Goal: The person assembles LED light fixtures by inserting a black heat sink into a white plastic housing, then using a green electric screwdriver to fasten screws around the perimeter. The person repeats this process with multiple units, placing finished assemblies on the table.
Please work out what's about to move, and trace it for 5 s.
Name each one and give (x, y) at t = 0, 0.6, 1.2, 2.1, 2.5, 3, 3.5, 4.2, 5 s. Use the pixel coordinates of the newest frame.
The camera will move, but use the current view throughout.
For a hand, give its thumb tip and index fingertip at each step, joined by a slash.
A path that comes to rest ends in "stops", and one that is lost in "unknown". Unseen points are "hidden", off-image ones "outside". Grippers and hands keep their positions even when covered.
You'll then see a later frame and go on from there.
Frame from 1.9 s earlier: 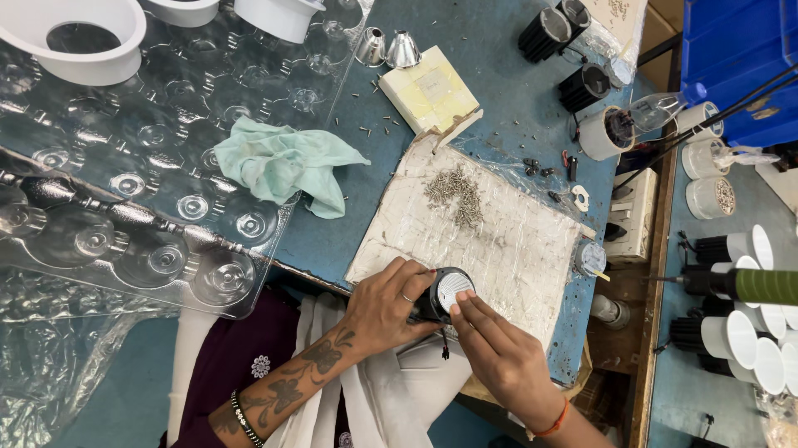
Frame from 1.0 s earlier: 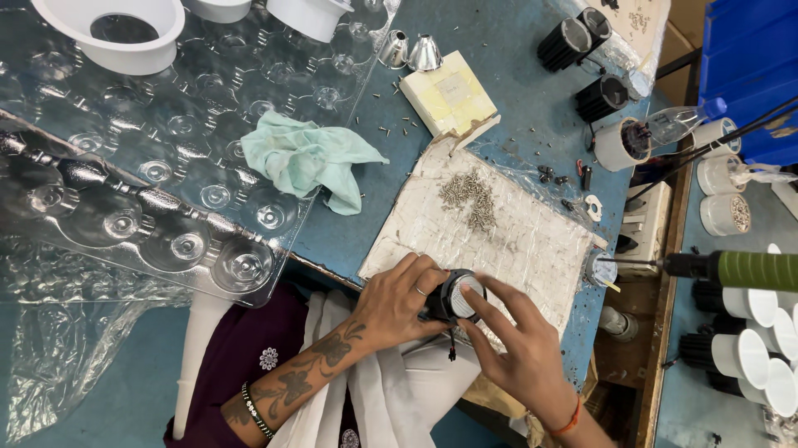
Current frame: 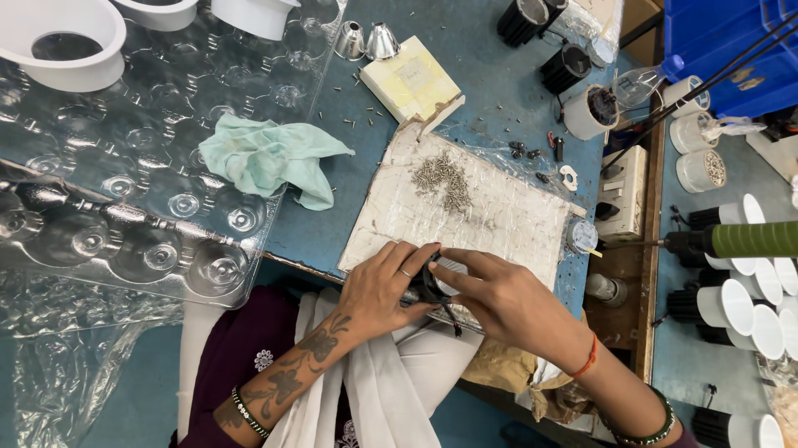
black finned heat sink with lens: (433, 281) (430, 283) (435, 282) (442, 276) (445, 270) (444, 272) (438, 276) (408, 253) (388, 237)
white plastic housing: hidden hidden hidden outside outside outside outside outside (485, 259)
left hand: (430, 310)/(436, 242) (433, 310)/(437, 244) (434, 312)/(436, 244) (436, 311)/(437, 239) (426, 304)/(439, 260) (428, 301)/(435, 275) (435, 305)/(440, 248) (397, 249)/(407, 217) (399, 278)/(394, 205)
right hand: (458, 301)/(435, 267) (456, 302)/(434, 272) (461, 303)/(436, 270) (460, 298)/(442, 251) (461, 303)/(467, 274) (446, 299)/(453, 292) (470, 274)/(479, 263) outside (522, 284)/(511, 269)

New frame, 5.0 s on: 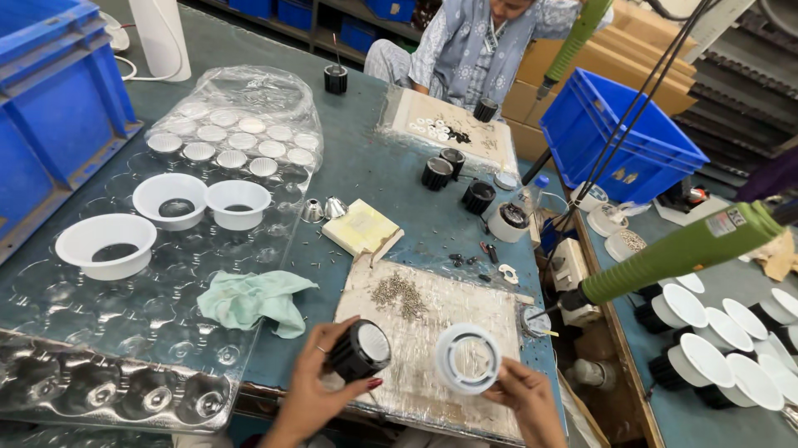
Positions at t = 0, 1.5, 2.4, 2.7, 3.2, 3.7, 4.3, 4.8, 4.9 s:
black finned heat sink with lens: (359, 350) (446, 368) (442, 374) (440, 368) (445, 364) (443, 361) (431, 359) stops
white plastic housing: (468, 358) (433, 394) (440, 394) (439, 392) (443, 389) (451, 383) hidden hidden hidden
left hand: (377, 384)/(358, 322) (426, 384)/(466, 366) (435, 400)/(461, 355) (428, 396)/(465, 359) (422, 387)/(464, 356) (434, 394)/(451, 341) (431, 390)/(436, 336) stops
right hand: (502, 369)/(490, 358) (423, 405)/(458, 344) (425, 401)/(464, 340) (423, 401)/(462, 337) (422, 396)/(453, 344) (428, 396)/(452, 339) (411, 392)/(442, 331) stops

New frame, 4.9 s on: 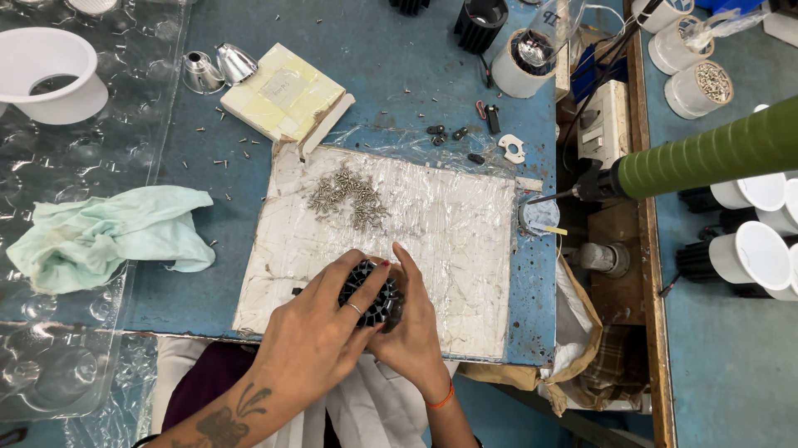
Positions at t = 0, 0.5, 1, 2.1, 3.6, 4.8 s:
black finned heat sink with lens: (370, 294) (368, 294) (366, 309) (352, 333) (379, 280) (381, 285)
green electric screwdriver: (704, 158) (704, 158) (704, 158) (704, 158) outside (760, 379)
left hand: (368, 332)/(382, 268) (374, 327)/(383, 262) (370, 341)/(377, 275) (269, 309)/(267, 298) (303, 231)/(310, 217) (394, 367)/(409, 354)
right hand: (354, 324)/(398, 243) (356, 322)/(397, 243) (361, 328)/(393, 257) (451, 309)/(526, 263) outside/(737, 320) outside/(629, 397)

